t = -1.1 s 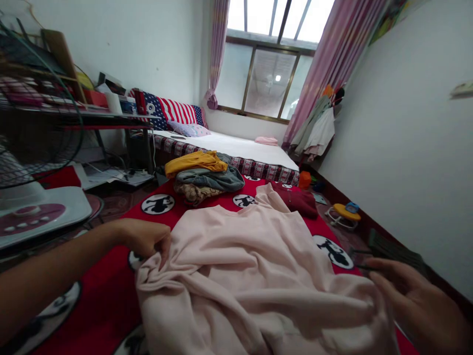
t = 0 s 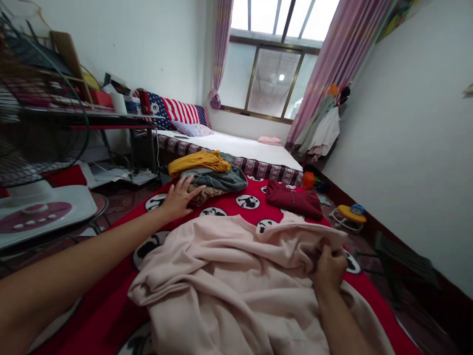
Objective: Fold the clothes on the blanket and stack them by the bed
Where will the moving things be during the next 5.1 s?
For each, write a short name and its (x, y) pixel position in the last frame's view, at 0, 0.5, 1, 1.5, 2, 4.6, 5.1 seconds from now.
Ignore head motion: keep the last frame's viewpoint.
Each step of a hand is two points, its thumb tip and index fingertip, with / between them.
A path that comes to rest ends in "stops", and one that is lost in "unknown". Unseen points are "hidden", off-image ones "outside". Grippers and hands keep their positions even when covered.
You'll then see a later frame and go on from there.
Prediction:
pale pink sweatshirt: hidden (236, 281) (239, 283) (242, 292) (268, 258) (258, 274) (228, 273)
left hand: (193, 208)/(205, 187) (198, 196)/(203, 190) (194, 199)/(198, 188) (195, 237)/(196, 236) (226, 191)/(232, 178) (255, 238)/(253, 224) (229, 209)/(229, 203)

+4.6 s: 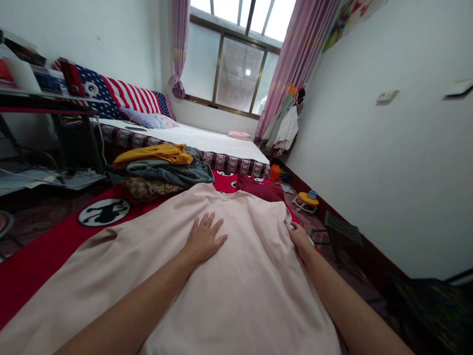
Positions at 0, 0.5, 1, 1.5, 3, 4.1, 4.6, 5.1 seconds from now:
pale pink sweatshirt: (229, 271) (196, 278) (220, 277) (221, 278) (203, 280) (214, 269) (211, 273) (216, 270)
left hand: (225, 235)/(222, 221) (194, 209)/(196, 202) (202, 213)/(203, 203) (212, 221)/(216, 217) (174, 207)/(163, 203) (187, 209)/(189, 205) (190, 216)/(193, 215) (188, 205)/(190, 203)
right hand: (283, 223)/(284, 223) (207, 254)/(207, 225) (291, 211)/(292, 211) (267, 220)/(266, 217) (251, 222)/(253, 217) (250, 216)/(256, 213) unknown

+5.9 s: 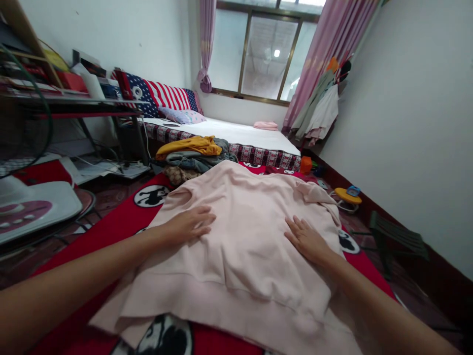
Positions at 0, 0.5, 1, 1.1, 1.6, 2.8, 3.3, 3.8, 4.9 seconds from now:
pale pink sweatshirt: (248, 247) (239, 242) (255, 246) (257, 247) (251, 252) (278, 253) (272, 251) (272, 253) (268, 232)
left hand: (209, 227)/(214, 218) (163, 227)/(161, 224) (211, 107)/(212, 108) (250, 123)/(259, 124) (190, 237)/(194, 210) (265, 240)/(263, 240) (247, 220)/(244, 208) stops
right hand: (287, 234)/(286, 222) (263, 229)/(259, 226) (264, 233)/(259, 234) (262, 237)/(255, 238) (262, 233)/(255, 227) unknown

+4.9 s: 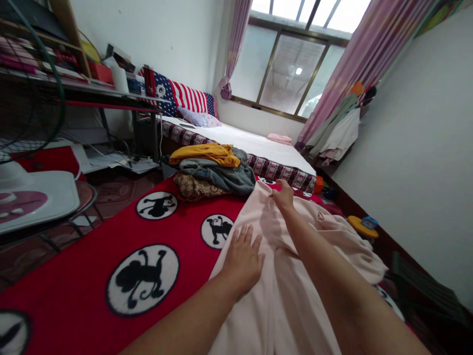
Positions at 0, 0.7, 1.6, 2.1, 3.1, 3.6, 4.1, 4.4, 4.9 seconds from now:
pale pink sweatshirt: (285, 271) (276, 286) (302, 313) (294, 311) (297, 307) (297, 310) (299, 320) (303, 332) (298, 302)
left hand: (266, 253)/(261, 235) (265, 254)/(263, 236) (262, 269)/(268, 249) (261, 309)/(271, 309) (279, 293)/(278, 263) (278, 287)/(278, 261) (279, 289)/(278, 263) (250, 230)/(252, 224) (247, 229)/(242, 221)
right hand: (273, 189)/(275, 180) (252, 206)/(251, 195) (280, 304)/(271, 288) (288, 254)/(289, 237) (317, 251)/(338, 245) (366, 257)/(367, 241) unknown

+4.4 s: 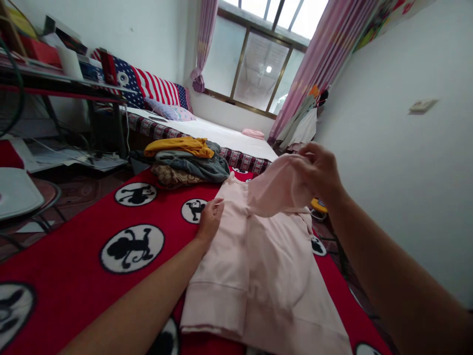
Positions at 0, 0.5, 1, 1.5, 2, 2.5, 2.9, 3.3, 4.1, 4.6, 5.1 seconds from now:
pale pink sweatshirt: (255, 256) (254, 243) (251, 261) (251, 257) (257, 257) (260, 253) (263, 247) (258, 247) (260, 255) (251, 253) (253, 257)
left hand: (223, 205)/(224, 201) (220, 204)/(216, 201) (223, 211)/(221, 206) (225, 212)/(225, 206) (220, 216)/(221, 211) (223, 203)/(223, 194) (242, 188)/(242, 182) (235, 187)/(239, 179) (225, 215)/(226, 208) (234, 218)/(225, 225) (232, 215)/(231, 215)
right hand: (292, 165)/(293, 164) (203, 314)/(196, 268) (249, 230)/(254, 223) (261, 213)/(259, 212) (221, 261)/(224, 246) (198, 267)/(200, 266) (194, 280)/(195, 274) (196, 272)/(201, 271) (196, 268)/(199, 267) (276, 208)/(273, 201) (297, 172)/(296, 174)

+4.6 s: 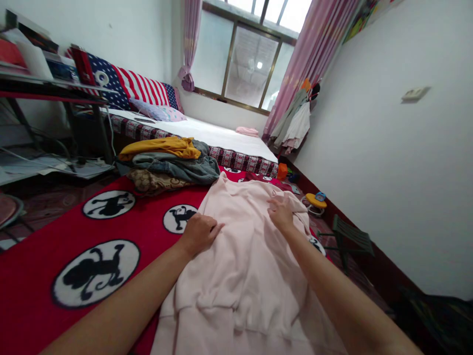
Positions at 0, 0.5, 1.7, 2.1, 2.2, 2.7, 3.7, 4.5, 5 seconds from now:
pale pink sweatshirt: (244, 261) (246, 266) (248, 280) (230, 277) (226, 272) (230, 260) (223, 255) stops
left hand: (223, 224)/(214, 232) (221, 221)/(220, 220) (215, 191)/(215, 188) (197, 159)/(188, 149) (194, 181)/(183, 167) (216, 221)/(210, 204) (208, 215)/(199, 193) (202, 219)/(206, 208) (180, 211)/(168, 197)
right hand: (270, 209)/(267, 202) (291, 168)/(289, 171) (313, 287)/(304, 278) (245, 334)/(240, 295) (237, 350)/(232, 310) (262, 216)/(262, 207) (242, 196)/(243, 188) (241, 253)/(244, 236) (249, 241)/(245, 245)

